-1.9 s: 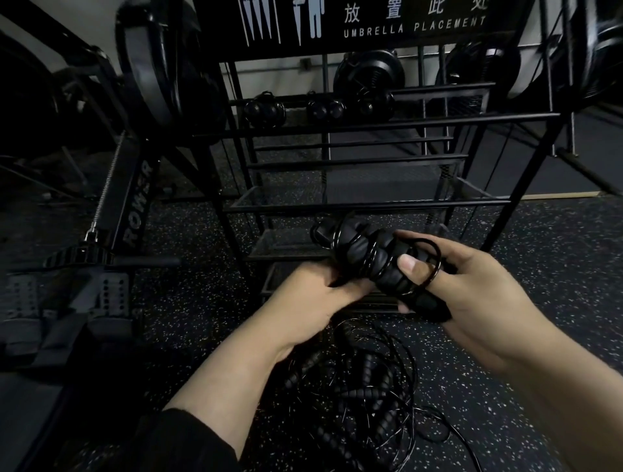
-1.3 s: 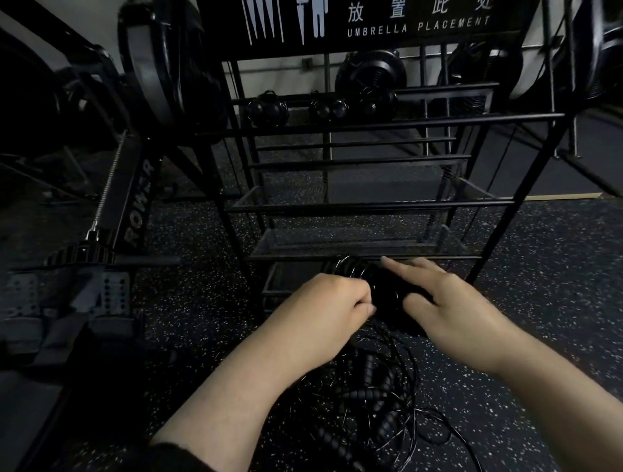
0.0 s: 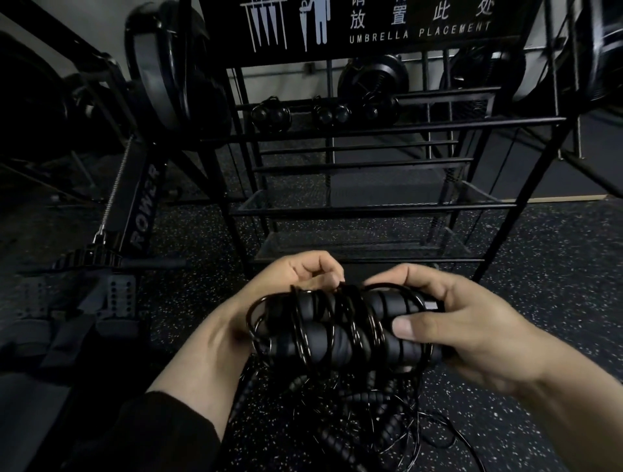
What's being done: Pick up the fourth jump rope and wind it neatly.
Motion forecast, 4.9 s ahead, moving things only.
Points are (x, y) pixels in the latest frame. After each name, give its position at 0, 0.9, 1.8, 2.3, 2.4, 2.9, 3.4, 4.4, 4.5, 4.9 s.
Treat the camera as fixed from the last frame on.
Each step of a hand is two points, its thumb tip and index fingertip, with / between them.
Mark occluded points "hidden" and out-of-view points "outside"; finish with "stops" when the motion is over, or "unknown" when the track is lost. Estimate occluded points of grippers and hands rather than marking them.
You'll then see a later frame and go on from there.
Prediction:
black jump rope with foam handles: (343, 328) (381, 269) (372, 264) (400, 258) (397, 265) (357, 328) (335, 329) (378, 244) (377, 240) (410, 249)
left hand: (356, 285)/(345, 287) (367, 314)/(359, 326) (351, 293)/(359, 310) (394, 311)/(390, 322) (386, 315)/(388, 319) (381, 323)/(369, 307) (363, 281)/(364, 284) (418, 274)/(411, 275) (413, 275)/(404, 272) (387, 270)/(388, 231)
right hand: (393, 339)/(365, 295) (390, 283)/(400, 260) (410, 262)/(414, 255) (419, 256)/(430, 245) (409, 267)/(421, 255) (381, 331)/(359, 312) (389, 291)/(388, 274) (426, 241)/(397, 250) (409, 238)/(390, 260) (416, 246)/(373, 255)

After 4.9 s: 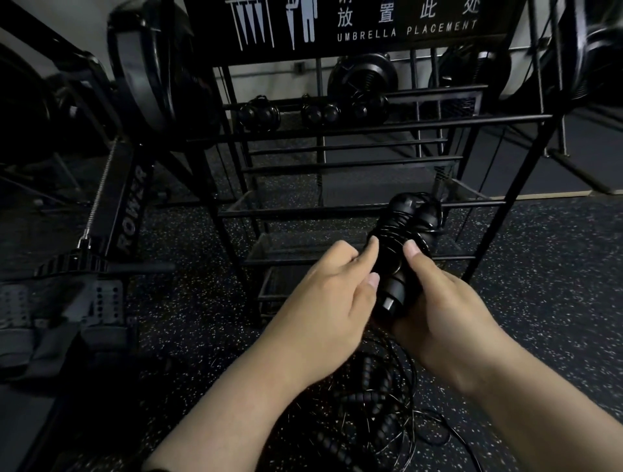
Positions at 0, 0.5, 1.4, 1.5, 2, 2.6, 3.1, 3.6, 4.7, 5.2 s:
black jump rope with foam handles: (402, 248) (387, 259) (389, 258) (388, 258) (388, 256) (392, 256) (391, 255) (395, 254) (393, 252) (384, 256)
left hand: (378, 270)/(379, 230) (376, 285)/(394, 247) (379, 278)/(379, 249) (377, 275)/(378, 255) (360, 245)/(363, 246) (360, 258)/(368, 247) (359, 259)/(367, 257) (367, 263)/(369, 236) (359, 267)/(369, 255) (357, 269)/(359, 260)
right hand: (408, 245)/(365, 256) (397, 247)/(350, 262) (407, 242)/(358, 246) (404, 243)/(357, 247) (408, 238)/(360, 242) (413, 240)/(359, 246) (405, 240)/(360, 247) (382, 261)/(369, 241) (372, 272)/(388, 250) (366, 270)/(387, 249)

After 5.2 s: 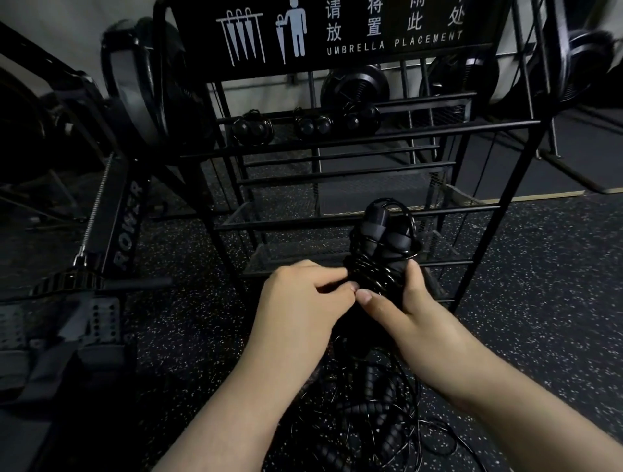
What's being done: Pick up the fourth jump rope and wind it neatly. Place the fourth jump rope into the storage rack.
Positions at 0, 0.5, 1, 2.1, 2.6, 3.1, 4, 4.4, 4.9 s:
black jump rope with foam handles: (380, 268) (376, 272) (389, 270) (390, 262) (373, 273) (372, 269) (382, 235) (422, 95) (400, 119)
left hand: (353, 281)/(355, 272) (351, 286)/(354, 289) (361, 282)/(357, 256) (360, 275)/(366, 263) (350, 263)/(360, 266) (330, 244)/(329, 217) (347, 210)/(369, 222) (310, 163)/(318, 178) (294, 174)/(307, 197)
right hand: (363, 282)/(383, 260) (363, 278)/(367, 256) (385, 265)/(368, 257) (367, 284)/(373, 263) (365, 274)/(355, 264) (361, 273)/(364, 256) (381, 270)/(399, 210) (423, 114)/(450, 76) (396, 118)/(420, 125)

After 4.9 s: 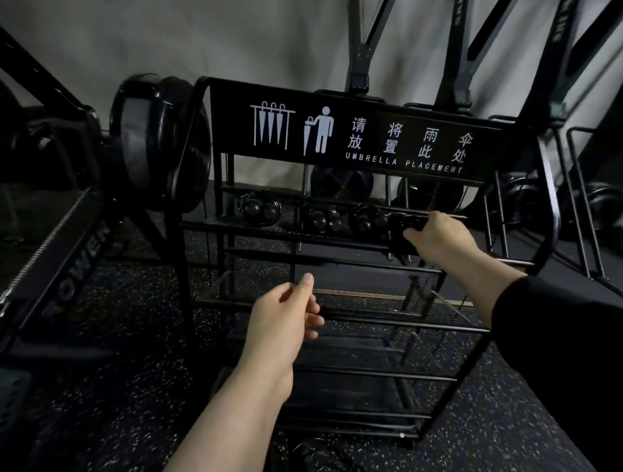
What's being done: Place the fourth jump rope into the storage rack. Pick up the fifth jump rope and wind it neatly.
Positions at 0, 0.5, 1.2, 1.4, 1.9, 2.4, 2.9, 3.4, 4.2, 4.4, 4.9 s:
black jump rope with foam handles: (407, 230) (411, 228) (433, 236) stops
black jump rope with foam handles: hidden hidden outside outside outside outside outside (315, 467) (325, 351) (381, 443) outside
left hand: (308, 274)/(317, 302) (325, 289)/(329, 300) (357, 422)/(361, 448) outside (293, 467)/outside (270, 461)/outside (305, 463)/outside outside/(309, 467) (331, 382)/(329, 347) outside/(380, 414) outside
right hand: (406, 230)/(428, 242) (401, 226)/(434, 209) outside outside outside outside outside outside/(307, 470) (353, 393)/(330, 419) (379, 424)/(330, 445) outside/(437, 452)

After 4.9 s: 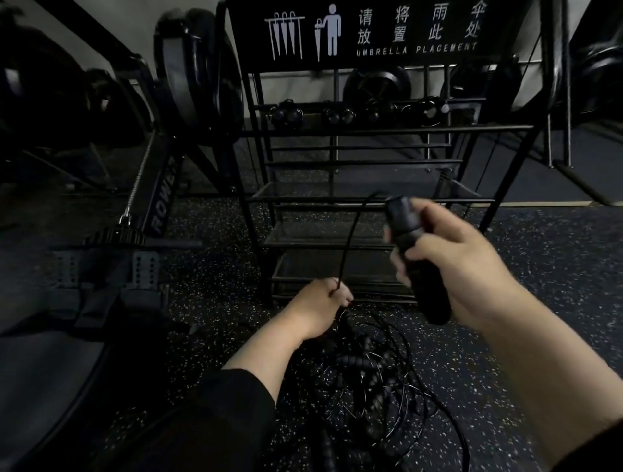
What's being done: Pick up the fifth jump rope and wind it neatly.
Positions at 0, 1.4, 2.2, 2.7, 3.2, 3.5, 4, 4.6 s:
black jump rope with foam handles: (417, 258) (383, 289) (411, 240) (354, 276) (380, 266) (391, 259) (408, 246) (377, 261)
left hand: (340, 288)/(349, 305) (311, 207)/(330, 215) (338, 252)/(343, 266) (299, 194)/(324, 190) (306, 239)/(322, 229) (349, 276)/(357, 274) (321, 211)/(334, 212) (300, 204)/(302, 194)
right hand: (400, 253)/(386, 218) (354, 279)/(353, 271) (390, 210)/(394, 203) (334, 285)/(340, 280) (354, 244)/(355, 242) (362, 228)/(359, 225) (385, 221)/(383, 209) (351, 250)/(355, 246)

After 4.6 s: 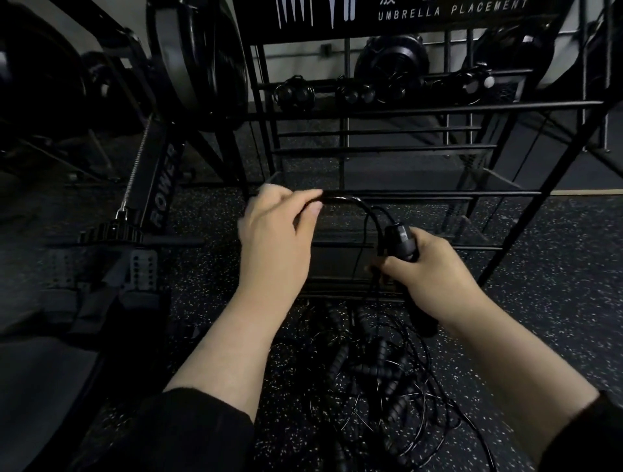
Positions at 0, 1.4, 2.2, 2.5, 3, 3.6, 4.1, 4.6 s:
black jump rope with foam handles: (409, 272) (392, 275) (444, 228) (445, 227) (447, 233) (457, 259) (389, 285) (393, 273)
left hand: (314, 204)/(317, 191) (308, 192)/(323, 200) (324, 222)/(332, 227) (370, 216)/(354, 233) (325, 211)/(338, 236) (223, 178)/(267, 176) (242, 163)/(294, 158) (319, 186)/(322, 212)
right hand: (376, 259)/(381, 254) (362, 274)/(369, 263) (419, 198)/(429, 187) (420, 191)/(430, 181) (409, 196)/(415, 185) (414, 234)/(421, 228) (356, 283)/(361, 273) (367, 251)/(373, 247)

